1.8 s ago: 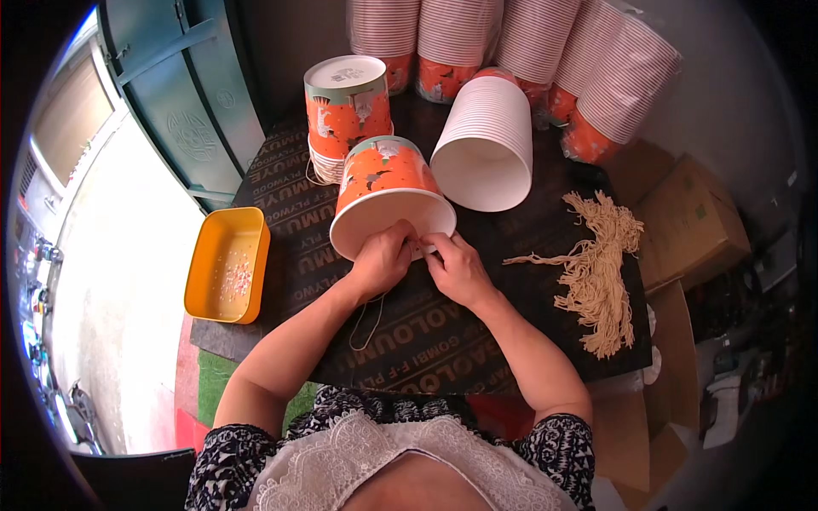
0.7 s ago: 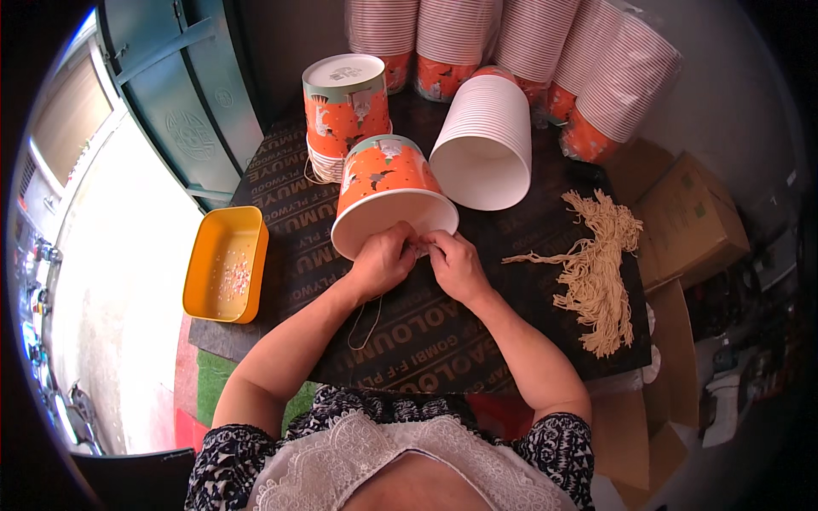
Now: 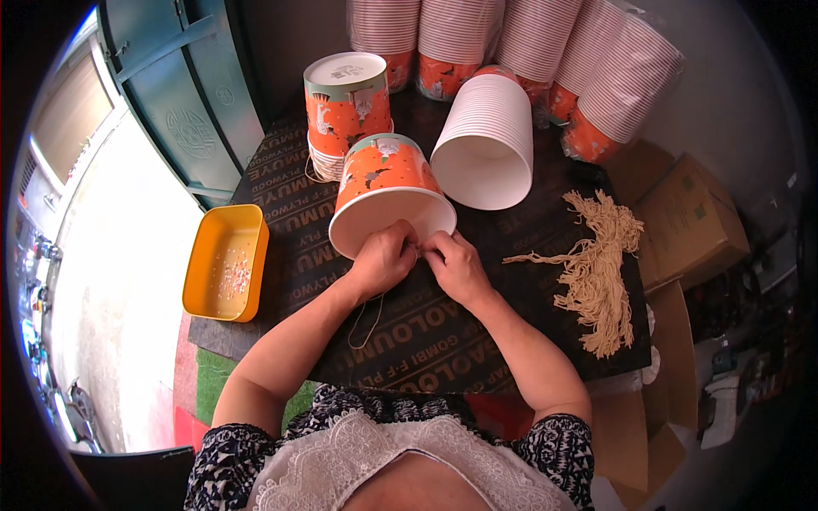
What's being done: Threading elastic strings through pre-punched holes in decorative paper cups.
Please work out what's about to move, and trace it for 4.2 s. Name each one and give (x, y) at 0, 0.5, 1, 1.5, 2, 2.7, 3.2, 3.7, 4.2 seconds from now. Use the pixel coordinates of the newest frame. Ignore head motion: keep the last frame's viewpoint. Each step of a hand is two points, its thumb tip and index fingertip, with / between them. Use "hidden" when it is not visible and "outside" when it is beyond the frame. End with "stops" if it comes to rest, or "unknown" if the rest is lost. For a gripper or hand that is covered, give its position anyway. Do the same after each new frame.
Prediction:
orange patterned paper cup: (390, 193) (387, 193) (379, 191) (383, 190) (381, 193) (387, 192) (380, 193) (372, 192) (382, 195)
beige elastic string: (367, 335) (367, 334) (372, 327) (377, 320) (380, 318) (382, 318) (383, 317) (408, 308) (411, 306)
left hand: (410, 248)/(411, 243) (406, 242)/(409, 239) (397, 235)/(398, 231) (409, 243)/(407, 243) (413, 241)/(409, 246) (413, 252)/(413, 248) (411, 248)/(412, 249) (405, 243)/(406, 246) (416, 246)/(417, 250)
right hand: (427, 254)/(430, 244) (427, 256)/(430, 252) (429, 265)/(431, 265) (436, 257)/(430, 253) (432, 256)/(429, 251) (431, 244)/(433, 242) (424, 255)/(426, 240) (442, 256)/(436, 258) (434, 249)/(437, 237)

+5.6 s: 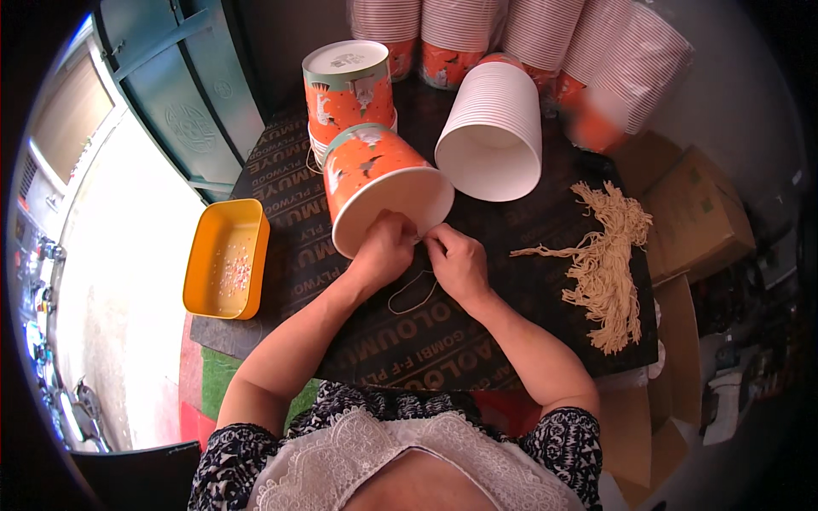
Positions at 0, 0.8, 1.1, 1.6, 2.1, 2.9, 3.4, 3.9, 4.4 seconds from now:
left hand: (404, 233)/(408, 230) (414, 244)/(414, 241) (413, 243)/(414, 242) (414, 244)/(416, 242) (413, 243)/(414, 242) (419, 241)/(413, 241) (421, 249)/(421, 245) (415, 238)/(416, 242) (411, 232)/(408, 235)

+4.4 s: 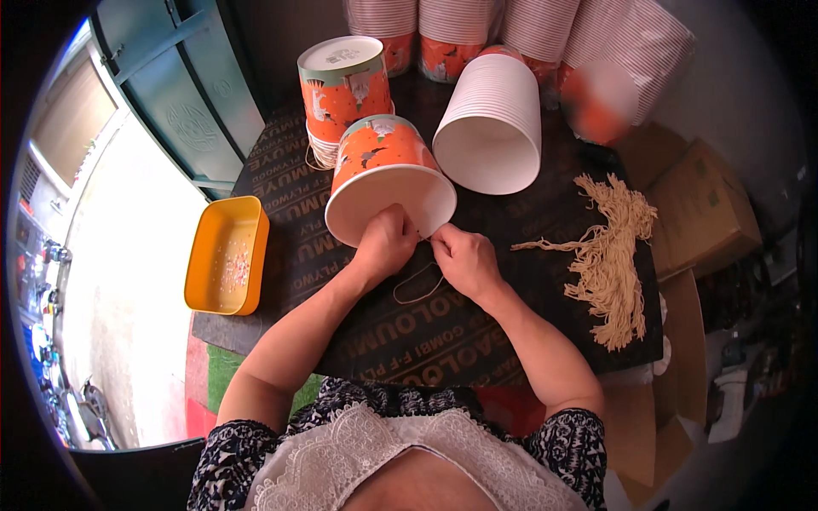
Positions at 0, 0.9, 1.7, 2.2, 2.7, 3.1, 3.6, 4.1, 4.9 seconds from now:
orange patterned paper cup: (389, 174) (386, 170) (387, 190) (372, 236) (284, 161) (273, 203) (307, 232) (291, 227) (348, 236)
beige elastic string: (423, 296) (423, 295) (435, 285) (372, 245) (380, 280) (373, 311) (379, 339) (375, 339) (385, 363)
left hand: (412, 226)/(409, 229) (408, 224)/(404, 226) (401, 254)/(386, 217) (328, 240)/(317, 235) (274, 217)/(296, 215) (286, 269)/(323, 266) (309, 292)/(339, 289) (298, 287)/(322, 280) (346, 291)/(370, 299)
right hand: (437, 239)/(440, 239) (432, 246)/(437, 246) (446, 202)/(457, 214) (419, 229)/(412, 205) (430, 319)/(431, 311) (445, 299)/(440, 286) (488, 284)/(479, 274) (475, 297)/(465, 287) (439, 333)/(440, 335)

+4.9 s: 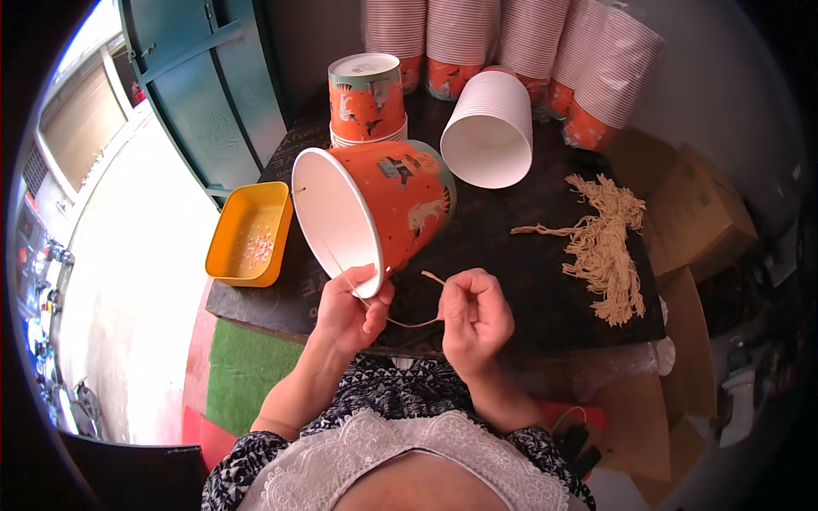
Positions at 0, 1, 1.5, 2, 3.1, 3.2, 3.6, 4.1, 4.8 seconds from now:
orange patterned paper cup: (368, 211) (381, 216) (381, 218) (382, 218) (379, 220) (369, 218) (363, 215) (378, 214) (383, 191)
beige elastic string: (399, 323) (403, 329) (403, 329) (404, 330) (392, 317) (392, 314) (379, 299) (378, 311) (412, 274)
left hand: (364, 261)/(385, 269) (375, 271)/(397, 280) (376, 271)/(399, 283) (374, 269)/(397, 291) (376, 273)/(402, 282) (377, 274)/(402, 279) (368, 264)/(387, 266) (399, 289)/(405, 305) (404, 220)/(407, 214)
right hand: (451, 284)/(451, 287) (425, 294)/(432, 292) (425, 292)/(430, 289) (421, 292)/(428, 290) (417, 285)/(424, 287) (425, 283)/(424, 287) (431, 265)/(428, 279) (429, 246)/(429, 265) (425, 229)/(425, 240)

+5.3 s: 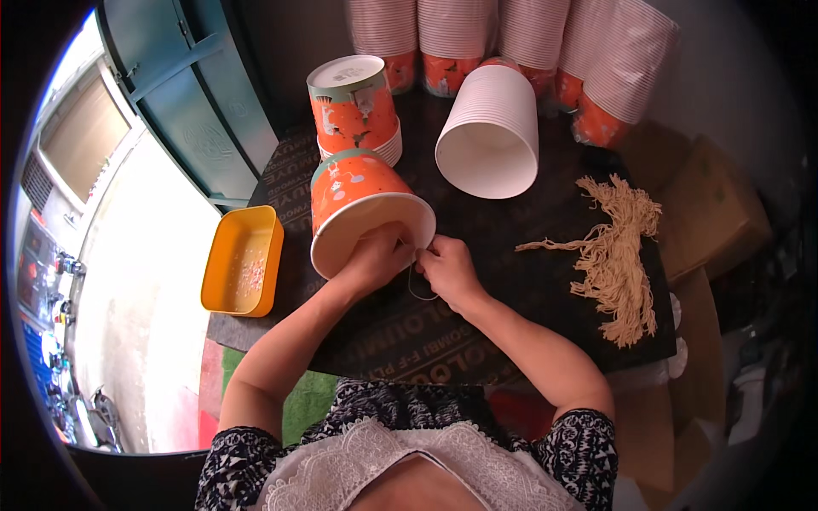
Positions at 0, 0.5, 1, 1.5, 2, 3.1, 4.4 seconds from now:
orange patterned paper cup: (367, 210) (368, 211) (375, 214) (378, 215) (380, 213) (392, 211) (389, 210)
beige elastic string: (414, 293) (424, 276) (400, 255) (408, 261) (409, 267) (403, 261) (411, 265)
left hand: (411, 248)/(407, 246) (400, 245)/(403, 245) (405, 245)/(410, 246) (417, 245)/(420, 251) (423, 248)/(422, 249) (433, 257)/(430, 256) (432, 251)/(427, 252)
right hand: (419, 251)/(416, 258) (432, 250)/(439, 233) (430, 246)/(439, 254) (432, 247)/(440, 254) (435, 249)/(441, 253) (428, 251)/(426, 256) (439, 254)/(441, 251)

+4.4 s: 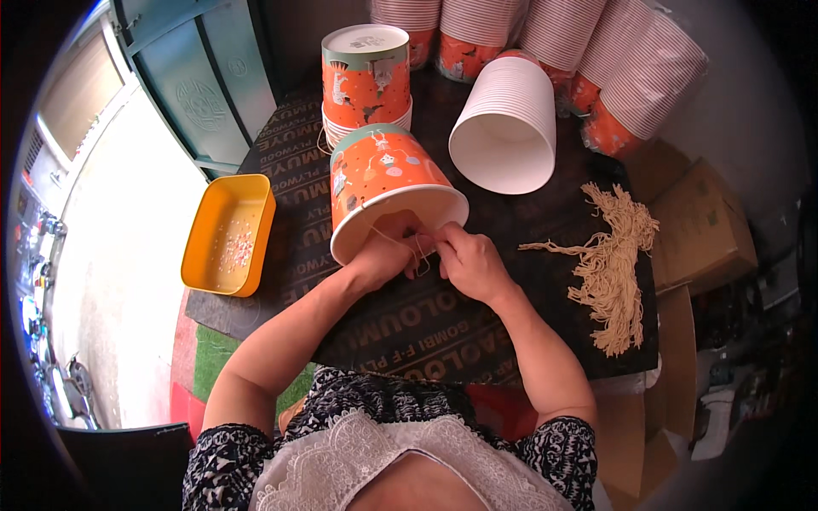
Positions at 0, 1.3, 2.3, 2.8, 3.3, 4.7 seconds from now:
beige elastic string: (409, 252) (406, 265) (394, 278) (392, 281) (390, 277) (391, 259)
right hand: (440, 243)/(442, 241) (440, 241)/(434, 226) (442, 246)/(431, 232) (439, 242)/(433, 235) (436, 246)/(439, 240) (438, 259)/(432, 250)

